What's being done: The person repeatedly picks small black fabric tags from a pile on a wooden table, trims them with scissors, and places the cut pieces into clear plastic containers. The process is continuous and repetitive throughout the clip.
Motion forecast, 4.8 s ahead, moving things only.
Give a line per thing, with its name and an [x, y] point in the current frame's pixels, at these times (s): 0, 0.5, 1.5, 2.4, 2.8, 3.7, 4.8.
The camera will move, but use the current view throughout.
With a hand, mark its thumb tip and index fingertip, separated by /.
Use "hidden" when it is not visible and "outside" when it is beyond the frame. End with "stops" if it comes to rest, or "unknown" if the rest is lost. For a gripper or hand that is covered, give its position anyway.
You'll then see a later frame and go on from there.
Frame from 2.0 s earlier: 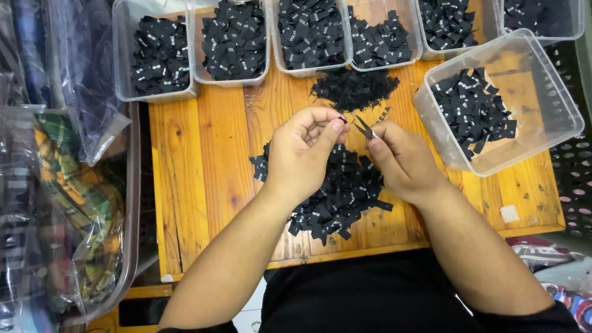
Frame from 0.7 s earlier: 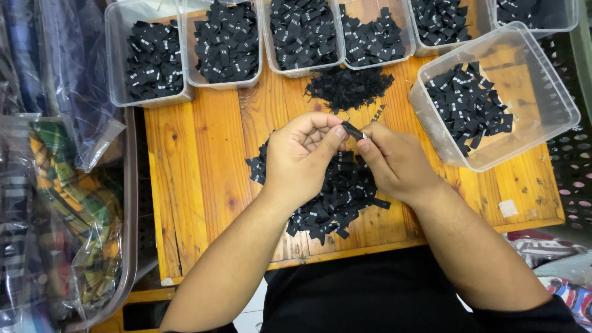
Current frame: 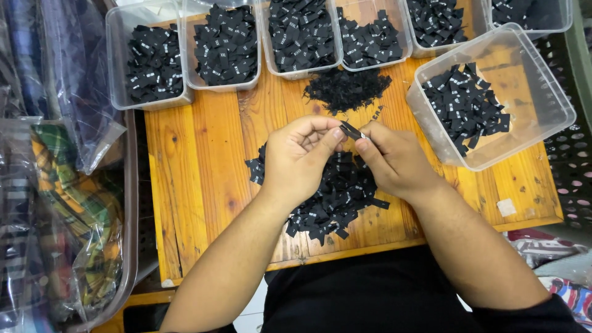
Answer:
small black thread snips: [357, 135] [357, 136] [370, 117] [350, 133] [350, 133] [350, 130] [395, 124]
small black fabric tag: [342, 128] [341, 127] [330, 125] [338, 123] [338, 122] [338, 121] [362, 131]
left hand: [336, 128]/[340, 123] [337, 131]/[339, 125] [333, 127]/[330, 111] [339, 128]/[332, 116] [337, 128]/[331, 116] [337, 126]/[329, 115] [321, 116]/[323, 98]
right hand: [361, 137]/[360, 153] [362, 137]/[361, 154] [379, 122]/[366, 139] [356, 134]/[350, 154] [358, 135]/[351, 155] [355, 131]/[352, 151] [375, 127]/[374, 129]

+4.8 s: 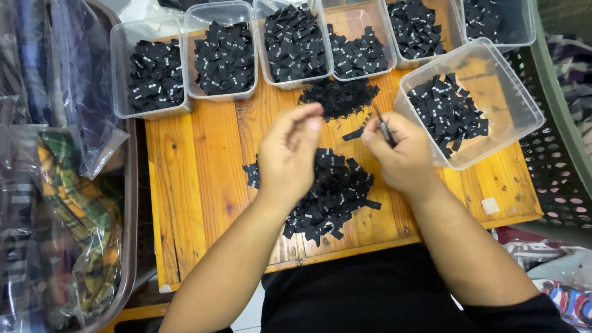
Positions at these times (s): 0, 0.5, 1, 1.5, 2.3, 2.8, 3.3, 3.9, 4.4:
small black thread snips: [383, 128] [490, 93] [453, 111] [357, 127] [359, 132] [356, 122] [357, 121] [361, 118] [365, 118]
small black fabric tag: [352, 135] [463, 94] hidden hidden hidden hidden hidden hidden hidden
small black fabric tag: hidden hidden [272, 146] [308, 137] [329, 140] [330, 129] [330, 124] [325, 126] [333, 125]
left hand: [314, 119]/[316, 104] [263, 130]/[271, 119] [270, 146]/[276, 145] [310, 137]/[314, 133] [330, 145]/[330, 114] [328, 128]/[321, 100] [328, 126]/[327, 102] [321, 130]/[315, 103] [334, 134]/[329, 115]
right hand: [365, 131]/[364, 133] [478, 94]/[484, 103] [447, 111]/[444, 89] [342, 131]/[335, 124] [337, 143]/[337, 134] [341, 131]/[333, 123] [336, 131]/[336, 123] [338, 122]/[339, 113] [339, 121]/[338, 118]

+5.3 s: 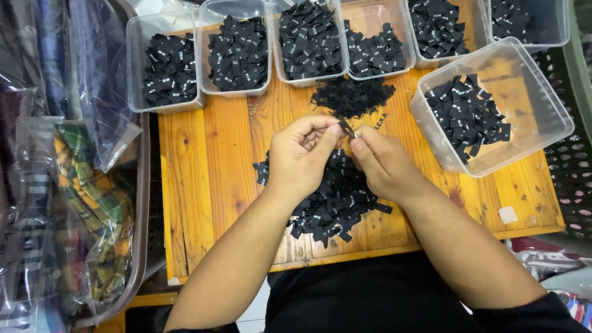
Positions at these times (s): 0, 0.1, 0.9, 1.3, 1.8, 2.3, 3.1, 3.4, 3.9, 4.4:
small black thread snips: [349, 130] [348, 130] [347, 132] [348, 128] [367, 119] [353, 124] [381, 126] [382, 126] [377, 130] [347, 130]
small black fabric tag: [339, 124] [338, 124] [337, 124] [339, 122] [333, 122] [328, 123] [348, 132] [350, 133] [347, 130] [339, 124]
left hand: [335, 126]/[340, 120] [335, 127]/[339, 122] [334, 128]/[338, 125] [333, 125]/[337, 121] [331, 126]/[331, 117] [329, 125]/[329, 117] [348, 135]/[347, 127] [349, 136]/[348, 128] [340, 132]/[342, 124] [336, 126]/[339, 120]
right hand: [356, 139]/[353, 158] [355, 139]/[354, 158] [354, 138]/[354, 158] [354, 131]/[351, 153] [372, 119]/[361, 141] [361, 131]/[354, 153] [360, 133]/[358, 130] [358, 134]/[358, 128] [359, 131]/[355, 127] [354, 139]/[343, 149]

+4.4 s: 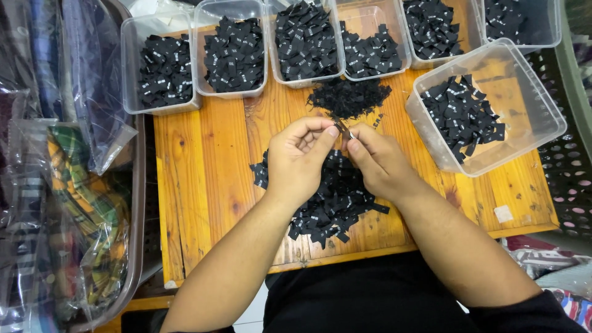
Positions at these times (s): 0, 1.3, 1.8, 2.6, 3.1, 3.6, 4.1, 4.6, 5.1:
small black thread snips: [344, 130] [343, 133] [342, 130] [374, 127] [411, 121] [482, 85] [380, 128] [370, 137] [375, 135]
small black fabric tag: [336, 125] [334, 126] [332, 124] [345, 132] [373, 119] hidden hidden hidden hidden
small black fabric tag: hidden hidden hidden hidden hidden hidden [328, 156] [341, 149] [347, 144]
left hand: [333, 127]/[335, 121] [332, 130]/[335, 128] [330, 126]/[332, 124] [338, 138]/[343, 119] [323, 141]/[333, 128] [334, 158]/[333, 145] [328, 165]/[332, 157] [336, 151]/[339, 149] [338, 148]/[345, 147]
right hand: [351, 140]/[340, 149] [351, 138]/[348, 157] [349, 133]/[349, 153] [355, 131]/[352, 128] [386, 118]/[384, 119] [470, 93]/[481, 66] [368, 130]/[362, 109] [355, 139]/[351, 135] [357, 140]/[355, 137]

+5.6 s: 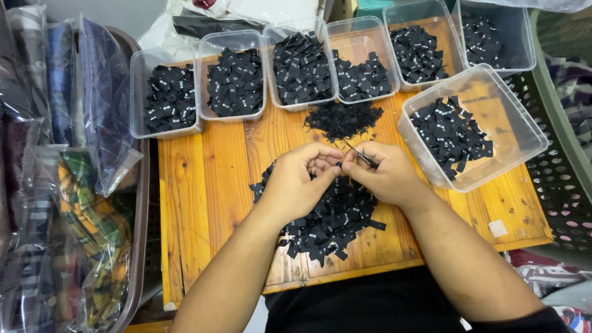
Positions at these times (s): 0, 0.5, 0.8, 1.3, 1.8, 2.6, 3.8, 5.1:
small black thread snips: [362, 155] [363, 155] [365, 154] [366, 151] [362, 152] [341, 151] [338, 151] [361, 136]
small black fabric tag: [339, 164] [333, 153] [336, 150] [337, 152] [346, 160] [331, 144] stops
left hand: [336, 172]/[341, 153] [326, 153]/[327, 140] [332, 153]/[329, 138] [332, 152]/[332, 140] [343, 163]/[342, 155] [325, 146]/[327, 143] [327, 146]/[329, 144] [329, 150]/[330, 136]
right hand: [347, 164]/[344, 162] [345, 165]/[341, 156] [346, 163]/[343, 155] [347, 158]/[345, 151] [349, 161]/[347, 158] [348, 158]/[344, 173] [345, 155]/[344, 170] [362, 141]/[350, 147]

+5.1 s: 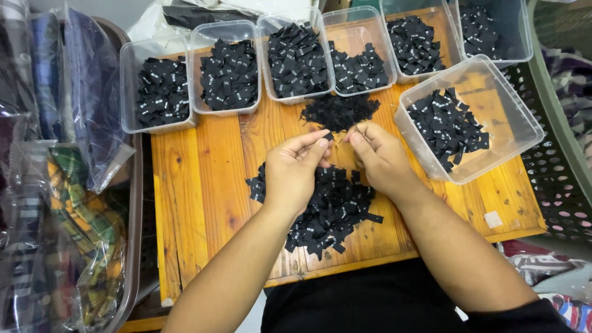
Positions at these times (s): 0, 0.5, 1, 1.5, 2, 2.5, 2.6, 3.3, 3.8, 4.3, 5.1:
small black thread snips: [356, 129] [382, 133] [487, 103] [429, 121] [366, 144] [364, 143] [366, 140] [366, 133] [360, 140] stops
small black fabric tag: [328, 137] [349, 141] hidden hidden hidden hidden hidden hidden hidden hidden hidden
small black fabric tag: hidden hidden hidden [320, 168] [329, 145] [334, 149] [333, 151] [333, 144] [324, 139] [328, 144] [334, 146]
large clear plastic container: [469, 120] [469, 120] [485, 116] [475, 119] [460, 124] stops
left hand: [324, 143]/[325, 129] [327, 147]/[332, 128] [324, 157]/[329, 146] [322, 172]/[322, 171] [326, 151]/[329, 141] [332, 152]/[335, 143] [325, 143]/[335, 141] [333, 150]/[337, 136] [322, 143]/[320, 127] [322, 144]/[322, 137] [329, 150]/[331, 144]
right hand: [357, 133]/[345, 139] [358, 137]/[358, 135] [468, 106]/[465, 110] [411, 126]/[434, 145] [347, 146]/[344, 139] [342, 150]/[342, 144] [343, 148]/[342, 143] [341, 142]/[342, 139] [338, 147]/[339, 140] stops

